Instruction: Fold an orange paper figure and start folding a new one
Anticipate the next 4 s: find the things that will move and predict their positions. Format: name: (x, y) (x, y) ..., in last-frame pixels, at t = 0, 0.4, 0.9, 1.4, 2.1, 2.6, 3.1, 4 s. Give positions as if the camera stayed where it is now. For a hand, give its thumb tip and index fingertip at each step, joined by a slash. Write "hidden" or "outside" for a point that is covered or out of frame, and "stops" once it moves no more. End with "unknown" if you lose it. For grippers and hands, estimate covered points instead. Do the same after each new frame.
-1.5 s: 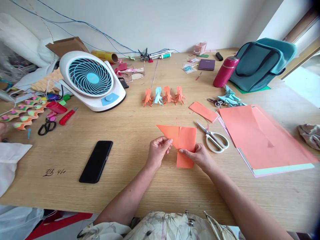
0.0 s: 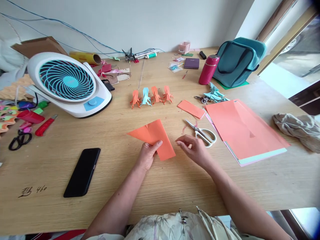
folded orange paper: (154, 135) (146, 133) (142, 132) (137, 130) (140, 131) (139, 133) (136, 132) (135, 132)
white-handled scissors: (201, 134) (200, 133) (182, 141) (178, 158) (176, 154) (175, 156) (175, 156) (173, 158)
left hand: (163, 141)/(162, 139) (151, 135)/(150, 132) (146, 132)/(146, 129) (141, 132)/(142, 127) (146, 133)/(145, 130) (154, 136)/(152, 137) (152, 137)/(150, 135) (151, 137)/(149, 135)
right hand: (178, 142)/(178, 145) (201, 138)/(205, 135) (179, 149)/(178, 149) (179, 160)/(175, 170) (178, 153)/(169, 164) (176, 152)/(168, 165) (175, 154)/(170, 166) (173, 156)/(170, 169)

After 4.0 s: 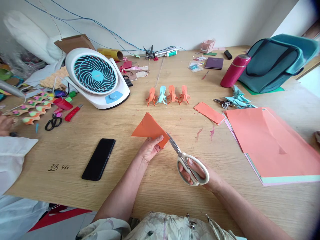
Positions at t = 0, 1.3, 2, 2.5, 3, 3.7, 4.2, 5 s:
folded orange paper: (150, 129) (156, 131) (159, 132) (162, 131) (162, 132) (161, 131) (163, 133) (164, 133)
left hand: (165, 137)/(163, 134) (171, 141)/(169, 136) (173, 142)/(172, 137) (176, 144)/(175, 141) (163, 134)/(166, 131) (164, 134)/(166, 131) (167, 135)/(167, 134) (169, 136)/(168, 136)
right hand: (187, 160)/(181, 172) (187, 156)/(181, 170) (187, 155)/(181, 169) (188, 154)/(180, 167) stops

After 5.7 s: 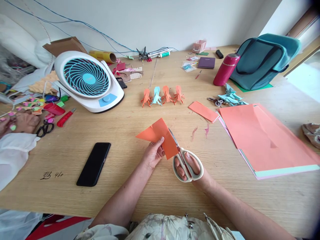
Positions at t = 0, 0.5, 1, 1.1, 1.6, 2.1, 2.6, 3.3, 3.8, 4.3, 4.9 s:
folded orange paper: (160, 133) (158, 133) (170, 147) (172, 148) (178, 143) (171, 142) (156, 134) stops
white-handled scissors: (183, 159) (185, 158) (201, 138) (197, 144) (210, 136) (201, 139) (186, 159) stops
left hand: (165, 137)/(165, 137) (163, 137)/(162, 135) (171, 146)/(173, 143) (174, 149)/(176, 145) (159, 138)/(165, 137) (171, 142)/(170, 139) (154, 129)/(156, 133) (156, 133)/(157, 130) (158, 137)/(157, 130) (157, 136)/(157, 129) (155, 136)/(155, 128)
right hand: (185, 152)/(178, 166) (185, 152)/(178, 165) (188, 148)/(191, 137) (188, 148)/(190, 138) (193, 145)/(199, 139) (188, 147)/(190, 141) (189, 156)/(177, 168) (188, 158)/(176, 172) (187, 158)/(176, 169) (186, 159)/(179, 170) (184, 157)/(179, 169)

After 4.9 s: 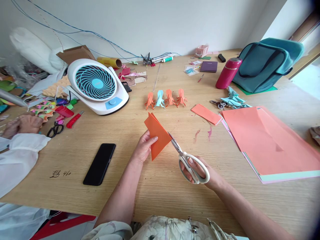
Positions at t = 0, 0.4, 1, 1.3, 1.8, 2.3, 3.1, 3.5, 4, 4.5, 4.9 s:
folded orange paper: (158, 137) (159, 138) (160, 138) (160, 139) (162, 140) (164, 141) (173, 148) (169, 145) (166, 144) stops
white-handled scissors: (188, 161) (188, 161) (188, 161) (188, 160) (187, 160) (191, 154) (194, 142) (204, 130) (214, 109) (209, 126) (214, 126)
orange paper strip: hidden hidden hidden hidden hidden hidden hidden (191, 131) (202, 113) (206, 113) (206, 113)
left hand: (159, 137)/(159, 130) (161, 138)/(160, 129) (162, 138)/(160, 129) (162, 139)/(161, 128) (163, 141)/(162, 128) (165, 142)/(163, 129) (175, 150)/(175, 137) (171, 146)/(171, 135) (168, 144)/(169, 135) (168, 143)/(169, 138) (168, 143)/(169, 138)
right hand: (186, 159)/(182, 170) (185, 160)/(182, 171) (185, 158)/(183, 170) (185, 158)/(182, 170) (185, 158)/(182, 170) (189, 153)/(183, 160) (185, 152)/(188, 145) (203, 138)/(205, 138) (214, 115)/(216, 113) (210, 128)/(213, 127) (216, 129)/(219, 129)

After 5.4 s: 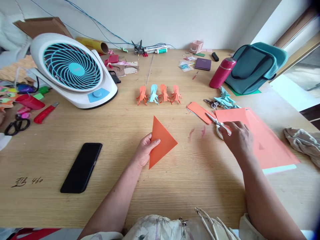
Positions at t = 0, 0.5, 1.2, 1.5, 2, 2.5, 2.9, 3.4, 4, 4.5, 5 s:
folded orange paper: (161, 141) (166, 142) (173, 148) (176, 147) (176, 164) (176, 172) (175, 172) (175, 172) (176, 174) (174, 173) (174, 171)
left hand: (161, 140)/(162, 136) (163, 141)/(164, 137) (164, 147)/(163, 145) (167, 147)/(166, 150) (163, 161)/(171, 153) (175, 188)/(179, 171) (173, 193)/(178, 171) (173, 192)/(178, 173) (173, 194)/(179, 173) (172, 192)/(178, 171) (172, 177)/(176, 174)
right hand: (220, 127)/(221, 125) (175, 149)/(174, 152) (193, 151)/(186, 148) (193, 150)/(181, 144) (187, 171)/(181, 166) (183, 181)/(180, 171) (184, 181)/(181, 170) (183, 179)/(180, 169) (185, 183)/(178, 170) (188, 178)/(181, 174) (186, 178)/(181, 170)

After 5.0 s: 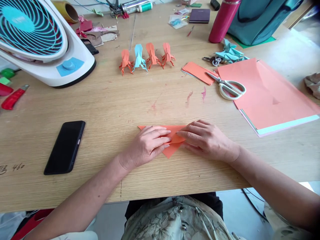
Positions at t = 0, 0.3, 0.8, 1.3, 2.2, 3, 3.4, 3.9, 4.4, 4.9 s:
left hand: (168, 145)/(173, 142) (163, 141)/(169, 139) (171, 145)/(173, 141) (173, 142)/(172, 140) (177, 131)/(173, 135) (174, 137)/(171, 137) (171, 144)/(170, 135) (176, 136)/(176, 135) (183, 139)/(178, 141) (184, 134)/(187, 136)
right hand: (184, 143)/(178, 136) (187, 135)/(183, 137) (186, 138)/(184, 139) (197, 137)/(195, 138) (193, 135)/(192, 135) (190, 134)/(192, 136) (191, 135)/(193, 137) (195, 132)/(195, 133) (193, 135)/(194, 136) (197, 128)/(196, 126)

